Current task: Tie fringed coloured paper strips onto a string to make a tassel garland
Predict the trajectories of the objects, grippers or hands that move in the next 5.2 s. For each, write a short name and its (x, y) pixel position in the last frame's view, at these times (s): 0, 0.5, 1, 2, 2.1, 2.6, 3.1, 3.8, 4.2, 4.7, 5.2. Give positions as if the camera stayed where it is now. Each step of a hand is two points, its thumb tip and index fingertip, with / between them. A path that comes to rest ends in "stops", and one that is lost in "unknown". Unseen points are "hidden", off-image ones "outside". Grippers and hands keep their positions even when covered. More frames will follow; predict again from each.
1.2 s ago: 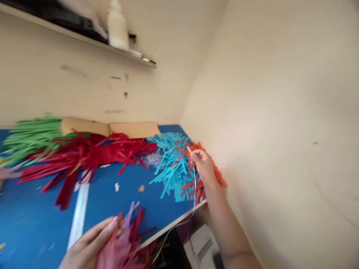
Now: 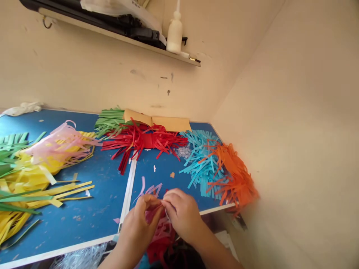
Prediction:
white string: (167, 215) hidden hidden (238, 184) stops
pink, red and blue tassel garland: (158, 232) (149, 222) (156, 222) stops
yellow fringed paper strip: hidden hidden (23, 179) (28, 162) (35, 161) (160, 170) (155, 175) (154, 174) (156, 173) (159, 172) (156, 170)
left hand: (160, 207)/(155, 202) (182, 248)/(184, 250) (31, 179)/(40, 182) (32, 155)/(33, 156) (66, 157)/(68, 157) (148, 178)/(160, 173) (143, 181)/(152, 177) (147, 170)/(145, 174) (149, 167)/(145, 171) (149, 167)/(150, 167) (147, 175)/(149, 174)

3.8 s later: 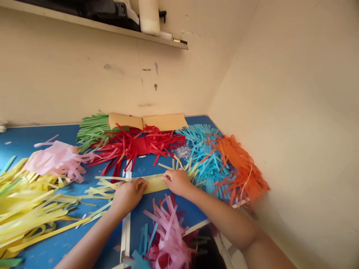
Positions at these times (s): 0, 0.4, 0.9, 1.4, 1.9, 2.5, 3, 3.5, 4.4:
yellow fringed paper strip: (154, 183) (156, 182) (159, 180) (156, 180) (154, 179) (154, 178) (154, 175) (153, 180) (155, 181)
left hand: (145, 181)/(144, 185) (147, 177)/(143, 182) (147, 177)/(148, 176) (146, 187)/(148, 185) (143, 184)/(144, 185) (146, 177)/(137, 186) (147, 181)/(150, 180) (149, 183)/(149, 185) (145, 183)/(148, 184)
right hand: (163, 177)/(164, 180) (165, 176)/(166, 178) (170, 171)/(169, 169) (171, 182)/(164, 177) (164, 179)/(165, 178) (165, 173)/(169, 175) (161, 175)/(163, 177) (158, 180)/(160, 180) (165, 177)/(165, 176)

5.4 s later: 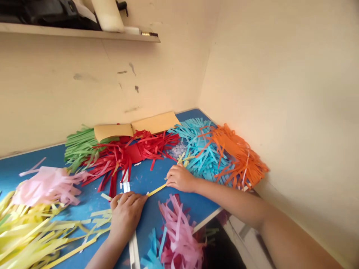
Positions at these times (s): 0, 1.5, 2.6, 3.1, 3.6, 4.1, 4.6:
yellow fringed paper strip: (156, 191) (154, 209) (162, 228) (154, 227) (135, 246) (116, 265) (155, 240)
left hand: (143, 200)/(148, 196) (151, 212)/(156, 209) (145, 221)/(151, 218) (146, 228)/(151, 222) unknown
right hand: (166, 185)/(167, 185) (146, 195)/(143, 196) (148, 226)/(153, 214) (140, 225)/(142, 219) (176, 159)/(175, 161) (172, 184)/(171, 182) (165, 214)/(165, 206)

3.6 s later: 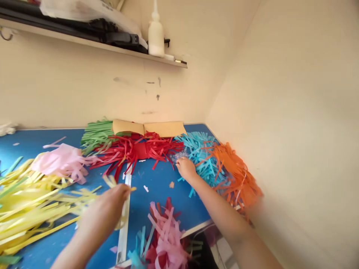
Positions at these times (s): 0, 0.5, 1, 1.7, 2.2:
yellow fringed paper strip: (134, 224) (113, 237) (151, 223) (148, 220) (145, 226)
right hand: (176, 164)/(175, 166) (172, 182)/(171, 180) (163, 204)/(164, 198) (159, 198)/(157, 196) (158, 199)/(156, 201)

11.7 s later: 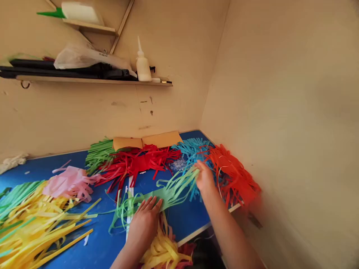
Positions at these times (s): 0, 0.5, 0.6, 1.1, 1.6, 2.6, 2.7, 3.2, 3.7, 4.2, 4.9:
light green fringed paper strip: (158, 198) (150, 202) (148, 203) (150, 198) (153, 197) (157, 193) (153, 192) (152, 192) (154, 192) (154, 191) (155, 189)
left hand: (155, 212)/(163, 200) (139, 219)/(141, 205) (113, 222)/(117, 209) (150, 208)/(151, 209) (145, 193)/(141, 200) (146, 196)/(150, 198) (149, 199)/(151, 198) (145, 198)/(146, 197) (146, 191)/(143, 199) (147, 191)/(144, 195) (150, 190)/(149, 193)
right hand: (197, 159)/(191, 163) (168, 201)/(160, 203) (168, 202)/(161, 204) (162, 201)/(161, 203) (159, 191)/(164, 195) (165, 186)/(161, 183) (161, 200)/(155, 195) (161, 192)/(162, 192) (162, 188)/(166, 190) (163, 187)/(166, 187) (159, 190)/(161, 188)

